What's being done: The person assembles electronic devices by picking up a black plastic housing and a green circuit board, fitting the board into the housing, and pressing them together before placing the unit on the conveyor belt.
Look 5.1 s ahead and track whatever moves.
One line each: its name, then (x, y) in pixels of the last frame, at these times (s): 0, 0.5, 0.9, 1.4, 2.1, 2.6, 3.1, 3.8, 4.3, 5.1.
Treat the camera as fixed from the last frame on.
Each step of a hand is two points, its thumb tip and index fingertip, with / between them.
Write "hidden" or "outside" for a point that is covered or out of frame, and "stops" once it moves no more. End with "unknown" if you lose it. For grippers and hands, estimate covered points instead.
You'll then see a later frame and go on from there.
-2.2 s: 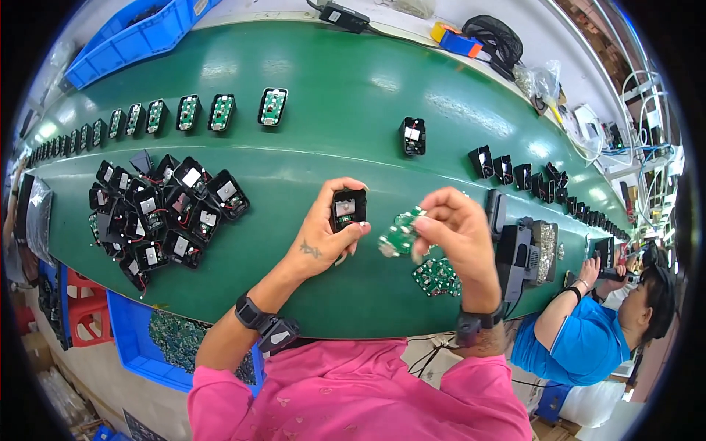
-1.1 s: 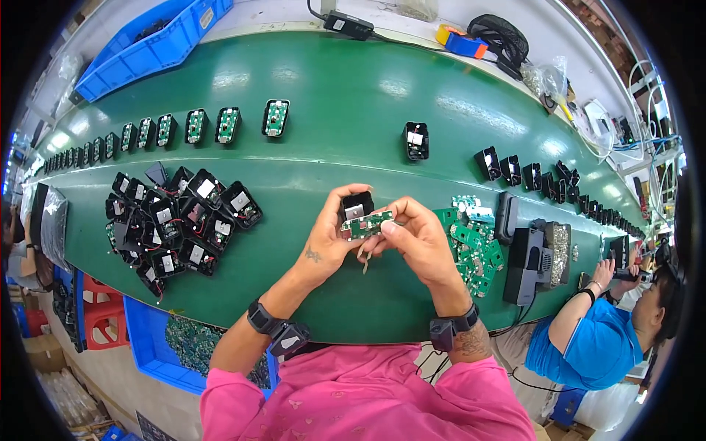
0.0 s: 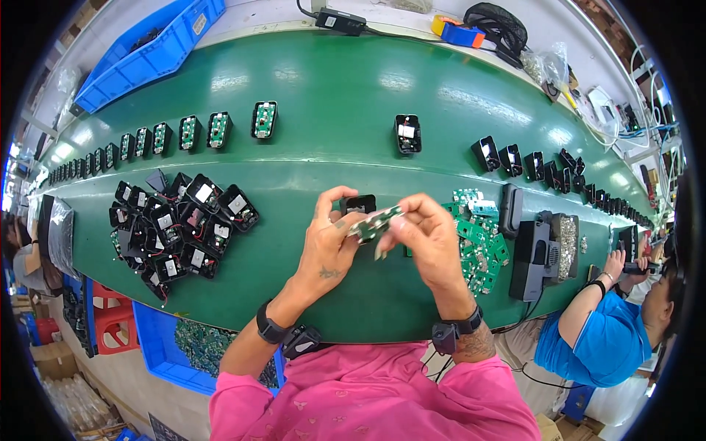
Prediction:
black plastic housing: (359, 205) (364, 206) (370, 201) (377, 208) (370, 203) (375, 206) (374, 210) (376, 205) (377, 212) (373, 210)
green circuit board: (374, 224) (379, 219) (376, 218) (370, 221) (370, 218) (376, 222) (376, 224) (376, 221) (376, 238) (372, 228)
left hand: (364, 233)/(369, 220) (359, 231)/(367, 217) (369, 231)/(365, 187) (371, 230)/(370, 190) (360, 225)/(362, 190) (365, 231)/(373, 199) (360, 232)/(370, 203) (373, 241)/(366, 190) (368, 237)/(370, 196) (352, 226)/(362, 190)
right hand: (397, 217)/(396, 211) (393, 214)/(392, 214) (386, 218)/(391, 215) (384, 226)/(377, 218) (376, 230)/(379, 228) (382, 234)/(385, 234) (377, 232)/(382, 233) (381, 221)/(383, 216) (376, 224)/(386, 240) (374, 221)/(381, 232)

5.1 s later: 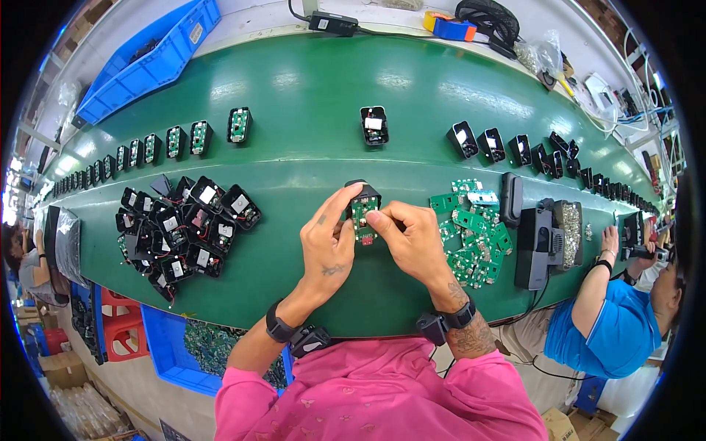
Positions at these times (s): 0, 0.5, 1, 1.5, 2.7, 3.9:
black plastic housing: (365, 202) (365, 211) (364, 215) (359, 217) (266, 117) (266, 117)
green circuit board: (365, 219) (365, 216) (364, 217) (359, 217) (266, 116) (266, 116)
black plastic housing: (374, 126) (374, 126) (374, 126) (374, 126) (362, 119) (339, 196)
left hand: (349, 221)/(356, 185) (356, 210)/(358, 186) (355, 211)/(357, 193) (352, 212)/(354, 195) (316, 178)/(307, 166) (345, 196)/(354, 193)
right hand: (369, 214)/(378, 226) (370, 209)/(379, 205) (371, 213)/(366, 181) (367, 213)/(363, 185) (347, 128)/(359, 93) (417, 245)/(412, 215)

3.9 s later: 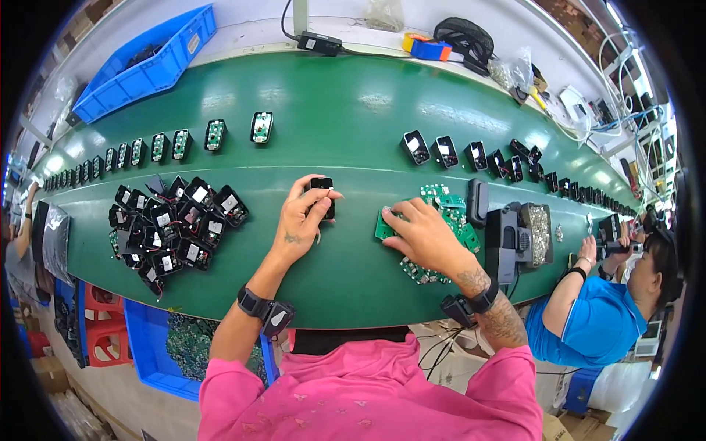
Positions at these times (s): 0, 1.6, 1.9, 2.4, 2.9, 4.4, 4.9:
black plastic housing: (322, 196) (352, 196) (345, 189) (342, 188) (344, 186) stops
green circuit board: (385, 225) (351, 202) (343, 196) (341, 198) (343, 199) (342, 206) (349, 195)
left hand: (327, 198)/(335, 196) (347, 229)/(344, 201) (345, 223)/(338, 193) (336, 228)/(341, 196) (332, 227)/(347, 195) (334, 228)/(339, 195) (339, 220)/(340, 187)
right hand: (392, 243)/(387, 216) (343, 224)/(344, 214) (345, 224)/(348, 217) (350, 228)/(353, 221) (352, 228)/(354, 222) (344, 234)/(353, 243) (351, 222)/(359, 234)

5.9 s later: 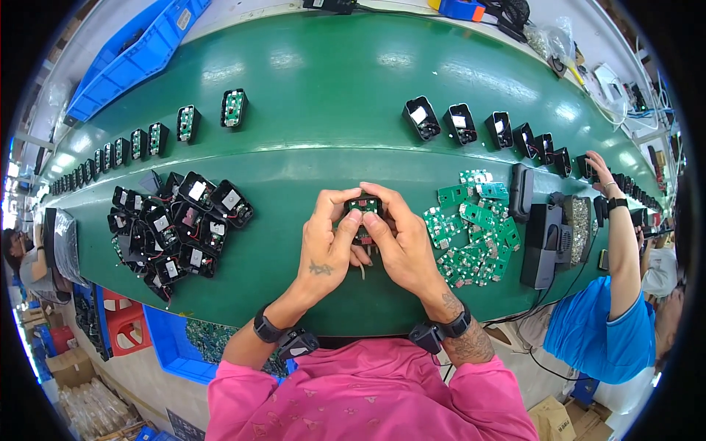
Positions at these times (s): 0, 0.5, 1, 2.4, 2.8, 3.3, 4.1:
black plastic housing: (363, 216) (315, 140) (273, 104) stops
green circuit board: (363, 217) (315, 139) (273, 103) stops
black plastic housing: (420, 118) (420, 118) (412, 112) (356, 210) (375, 208) stops
green circuit board: hidden hidden hidden (400, 238) (394, 228) (385, 219) (380, 221)
left hand: (356, 213)/(356, 196) (305, 177)/(294, 159) (341, 188)/(341, 192) (383, 239)/(382, 232) (389, 249)/(374, 181) (384, 231)/(382, 192) (372, 232)/(380, 192)
right hand: (369, 218)/(364, 186) (328, 136)/(327, 120) (397, 110)/(417, 80) (410, 237)/(410, 209) (406, 228)/(408, 207) (390, 230)/(388, 213) (393, 235)/(394, 234)

